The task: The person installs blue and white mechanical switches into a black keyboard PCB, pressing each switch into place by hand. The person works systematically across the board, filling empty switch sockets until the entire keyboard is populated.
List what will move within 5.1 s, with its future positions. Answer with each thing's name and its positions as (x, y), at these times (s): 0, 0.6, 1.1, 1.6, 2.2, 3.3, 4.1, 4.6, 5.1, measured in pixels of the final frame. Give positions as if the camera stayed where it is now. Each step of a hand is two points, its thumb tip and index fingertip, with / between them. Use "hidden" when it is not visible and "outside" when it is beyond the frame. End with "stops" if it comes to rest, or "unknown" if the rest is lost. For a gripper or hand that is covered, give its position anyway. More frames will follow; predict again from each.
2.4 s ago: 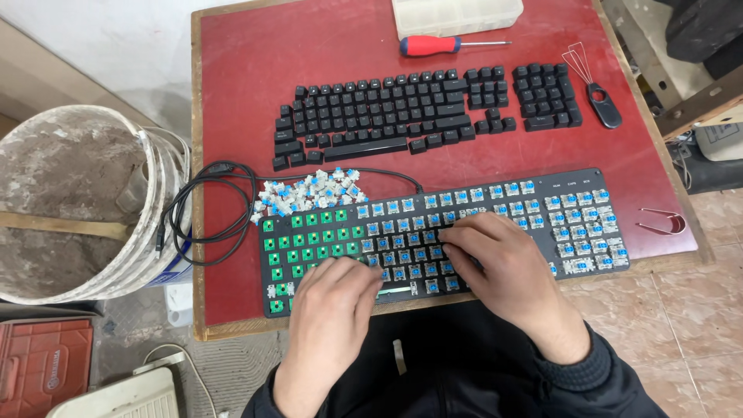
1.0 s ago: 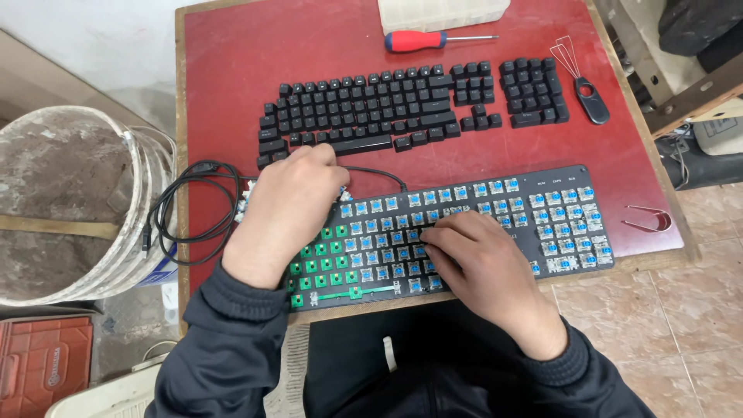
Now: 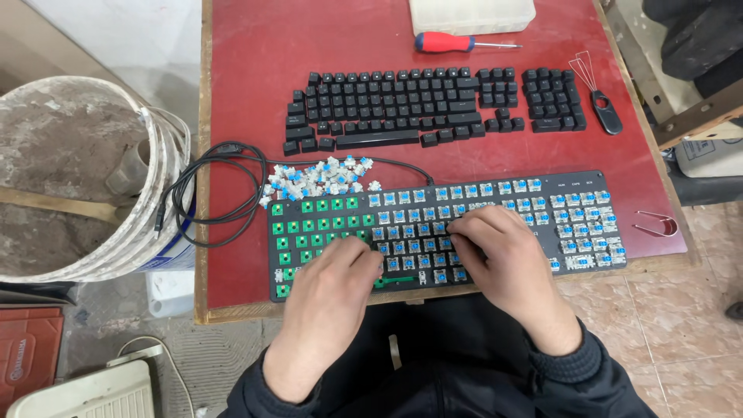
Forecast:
blue and white switch: hidden hidden hidden (377, 201) (372, 217) stops
left hand: (370, 270)/(367, 271) (373, 240)/(363, 235) (365, 168)/(365, 157) (371, 204)/(376, 195) (362, 220)/(375, 212) (343, 153)/(344, 158) (352, 232)/(355, 229) (356, 242)/(365, 232) (364, 241)/(364, 230)
right hand: (456, 237)/(451, 232) (453, 235)/(449, 231) (454, 236)/(444, 229) (454, 239)/(446, 232) (455, 235)/(444, 230) (456, 234)/(446, 228) (457, 237)/(450, 234) (455, 239)/(448, 235) (413, 197)/(403, 192)

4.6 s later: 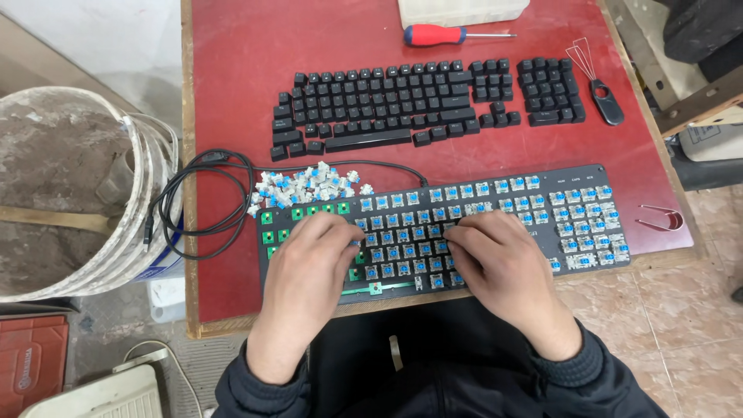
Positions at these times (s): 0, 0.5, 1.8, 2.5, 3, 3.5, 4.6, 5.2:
blue and white switch: hidden hidden hidden hidden hidden hidden (358, 222) (355, 279)
left hand: (351, 248)/(360, 238) (358, 248)/(358, 236) (347, 246)/(357, 243) (333, 247)/(348, 235) (336, 246)/(347, 233) (337, 243)/(346, 229) (360, 227)/(366, 217) (357, 285)/(348, 282)
right hand: (452, 241)/(445, 238) (407, 201)/(397, 196) (369, 257)/(360, 252) (364, 259)/(358, 260) (363, 257)/(361, 256) (368, 253)/(367, 263) (436, 259)/(424, 239) (415, 274)/(408, 261)

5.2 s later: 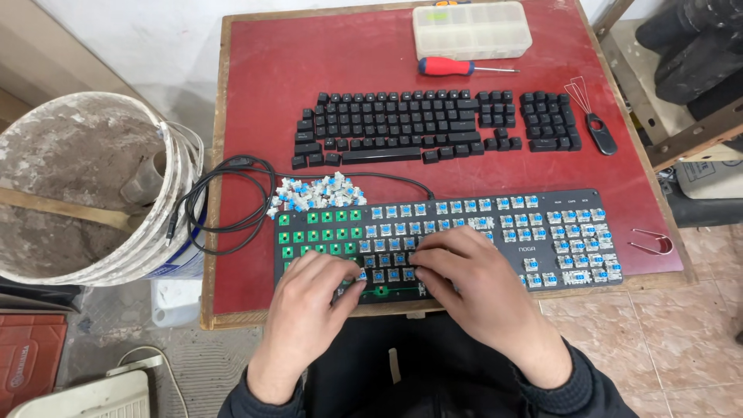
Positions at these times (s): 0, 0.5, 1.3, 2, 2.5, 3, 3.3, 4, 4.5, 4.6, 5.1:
blue and white switch: hidden hidden hidden (350, 190) (355, 228) stops
left hand: (362, 283)/(353, 279) (362, 284)/(359, 281) (359, 281)/(352, 289) (337, 187)/(332, 197) (353, 231)/(356, 228) (351, 233)/(356, 229) (341, 241)/(354, 236) (332, 180)/(330, 177) (328, 173)/(341, 162) (326, 171)/(341, 159) (320, 159)/(333, 152)
right hand: (417, 273)/(411, 261) (410, 270)/(404, 259) (419, 259)/(413, 247) (450, 254)/(443, 244) (453, 254)/(445, 251) (429, 254)/(419, 250) (383, 193)/(380, 195) (365, 182)/(365, 186) (358, 191)/(353, 192) (361, 189)/(357, 193) (351, 186)/(345, 189)

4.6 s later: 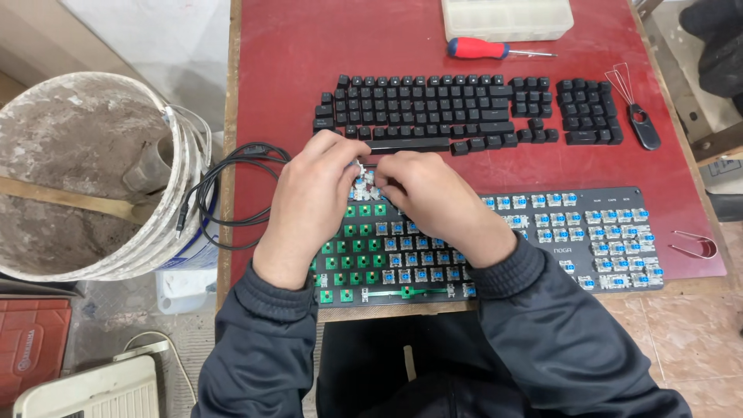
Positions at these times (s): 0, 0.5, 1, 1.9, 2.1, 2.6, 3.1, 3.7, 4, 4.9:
blue and white switch: (356, 166) (354, 164) (356, 161) (367, 206) stops
blue and white switch: hidden (376, 189) (381, 191) (388, 194) (388, 194) (389, 194) (397, 193) (403, 173) (400, 169) (379, 194)
left hand: (354, 167)/(369, 155) (348, 155)/(362, 147) (352, 153)/(363, 145) (366, 205)/(371, 197) (371, 214)/(375, 211) (363, 210)/(371, 208) (365, 215)/(371, 207) (365, 213)/(371, 209) (363, 212)/(367, 205) (349, 197)/(363, 188)
right hand: (388, 186)/(384, 190) (379, 183)/(372, 187) (377, 208)/(385, 208) (399, 161)/(401, 174) (400, 164)/(399, 178) (393, 185)/(376, 186) (396, 181)/(386, 188) (415, 169)/(390, 172) (409, 166)/(389, 162) (383, 201)/(378, 189)

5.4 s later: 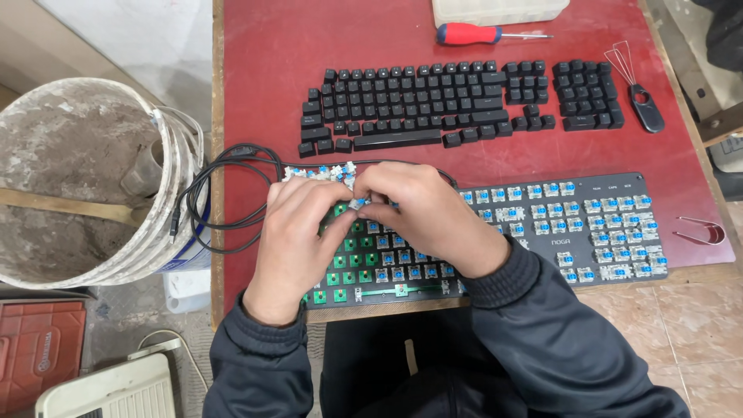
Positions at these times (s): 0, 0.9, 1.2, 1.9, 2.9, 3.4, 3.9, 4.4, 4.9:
blue and white switch: (358, 203) (342, 210) stops
blue and white switch: hidden (365, 178) (365, 178) (371, 190) (362, 215) (351, 227) (353, 229) stops
left hand: (352, 211)/(353, 194) (343, 216)/(351, 207) (330, 209)/(346, 201) (340, 216)/(344, 209) (334, 213)/(340, 205) (321, 203)/(329, 198) (301, 195)/(308, 184) (321, 205)/(321, 191) (327, 206)/(329, 194)
right hand: (363, 211)/(360, 202) (389, 168)/(368, 168) (388, 172)/(364, 165) (378, 181)/(369, 189) (359, 225)/(351, 215) (355, 247)/(351, 231) (357, 232)/(359, 237) (361, 231)/(364, 235) (360, 232)/(355, 231)

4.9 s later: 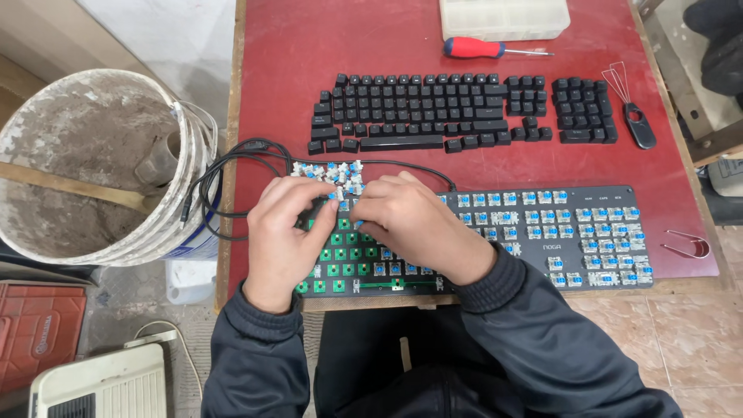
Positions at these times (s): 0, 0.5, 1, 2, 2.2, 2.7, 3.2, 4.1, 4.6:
blue and white switch: (333, 195) (336, 224) (340, 225) (343, 225) (343, 225) (344, 224) (340, 223) (340, 223) hidden
left hand: (333, 198)/(335, 186) (334, 226)/(339, 217) (340, 230)/(345, 218) (336, 230)/(347, 223) (334, 226)/(351, 222) (334, 228)/(344, 227) (310, 207)/(319, 185) (296, 201)/(296, 185) (302, 207)/(296, 190)
right hand: (362, 226)/(358, 224) (359, 222)/(362, 231) (364, 224)/(369, 233) (384, 173)/(372, 168) (388, 173)/(373, 167) (381, 192)/(354, 189) (368, 192)/(359, 191) (345, 205)/(329, 197) (333, 207)/(330, 208)

